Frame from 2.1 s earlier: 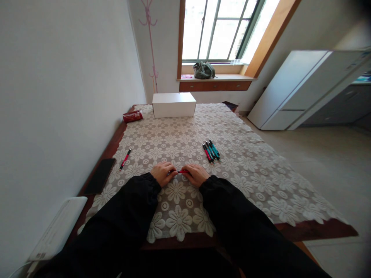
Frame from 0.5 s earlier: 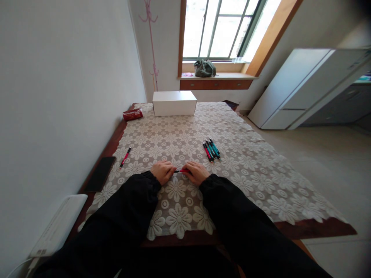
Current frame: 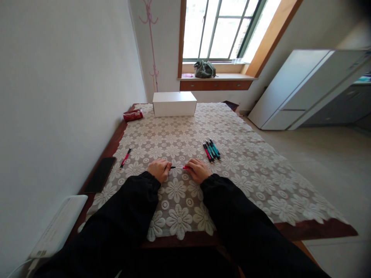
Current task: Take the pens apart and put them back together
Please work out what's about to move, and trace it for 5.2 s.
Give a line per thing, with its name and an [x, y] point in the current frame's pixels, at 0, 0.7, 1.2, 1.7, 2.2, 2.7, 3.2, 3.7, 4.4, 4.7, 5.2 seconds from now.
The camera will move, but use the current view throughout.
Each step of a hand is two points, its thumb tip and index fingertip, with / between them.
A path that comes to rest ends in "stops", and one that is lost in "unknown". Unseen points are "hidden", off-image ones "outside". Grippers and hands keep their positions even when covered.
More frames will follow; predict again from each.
left hand: [171, 165]/[168, 171] [168, 163]/[166, 168] [172, 165]/[169, 169] [174, 167]/[172, 167] [169, 163]/[171, 161] [169, 166]/[171, 163] [175, 172]/[173, 171] stops

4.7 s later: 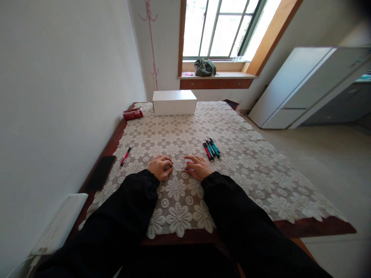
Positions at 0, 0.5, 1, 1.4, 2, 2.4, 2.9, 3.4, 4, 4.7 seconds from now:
right hand: [186, 171]/[186, 171] [189, 167]/[187, 168] [190, 167]/[186, 168] [191, 168]/[186, 168] [188, 169]/[183, 168] [185, 172]/[180, 171] stops

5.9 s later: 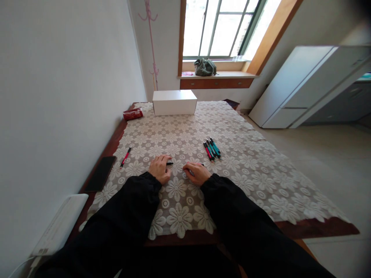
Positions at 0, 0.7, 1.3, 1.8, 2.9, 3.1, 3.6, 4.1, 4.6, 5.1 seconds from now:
black pen grip section: [170, 164] [174, 165] [176, 168] stops
left hand: [167, 170]/[172, 160] [172, 168]/[175, 165] [176, 170]/[180, 168] stops

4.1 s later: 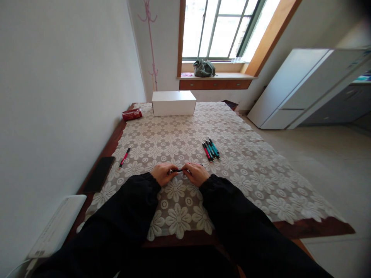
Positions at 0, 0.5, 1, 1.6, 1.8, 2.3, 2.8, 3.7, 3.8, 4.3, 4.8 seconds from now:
pink pen barrel: [195, 164] [195, 164] [195, 164] [195, 164] [195, 164] [195, 164] [195, 164] [195, 164] [195, 164] [189, 165] [187, 165]
black pen grip section: [177, 170] [176, 170] [176, 169] [177, 170] [176, 169] [176, 171] [178, 172] [177, 168] [176, 168] [174, 165] [172, 164]
left hand: [178, 174]/[178, 171] [177, 173]/[178, 171] [177, 173]/[177, 170] [177, 173]/[177, 170] [176, 172]/[177, 169] [176, 175]/[178, 171] [178, 176]/[182, 172] [174, 171]/[180, 169] [173, 171]/[179, 168] [171, 168]/[176, 166] [170, 166]/[175, 164]
right hand: [184, 171]/[182, 172] [183, 171]/[182, 170] [184, 171]/[180, 170] [182, 171]/[183, 171] [184, 171]/[179, 167] [184, 172]/[178, 166] [184, 171]/[179, 166] [191, 162]/[186, 156] [189, 165]/[185, 157] [188, 166]/[187, 166] [187, 166]/[184, 166]

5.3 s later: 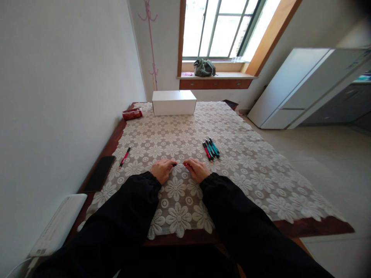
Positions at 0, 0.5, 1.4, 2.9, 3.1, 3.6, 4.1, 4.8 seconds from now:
left hand: [171, 167]/[177, 165] [176, 172]/[179, 169] [176, 172]/[178, 169] [178, 173]/[182, 170] [178, 173]/[182, 170] stops
right hand: [186, 167]/[183, 166] [183, 172]/[182, 170] stops

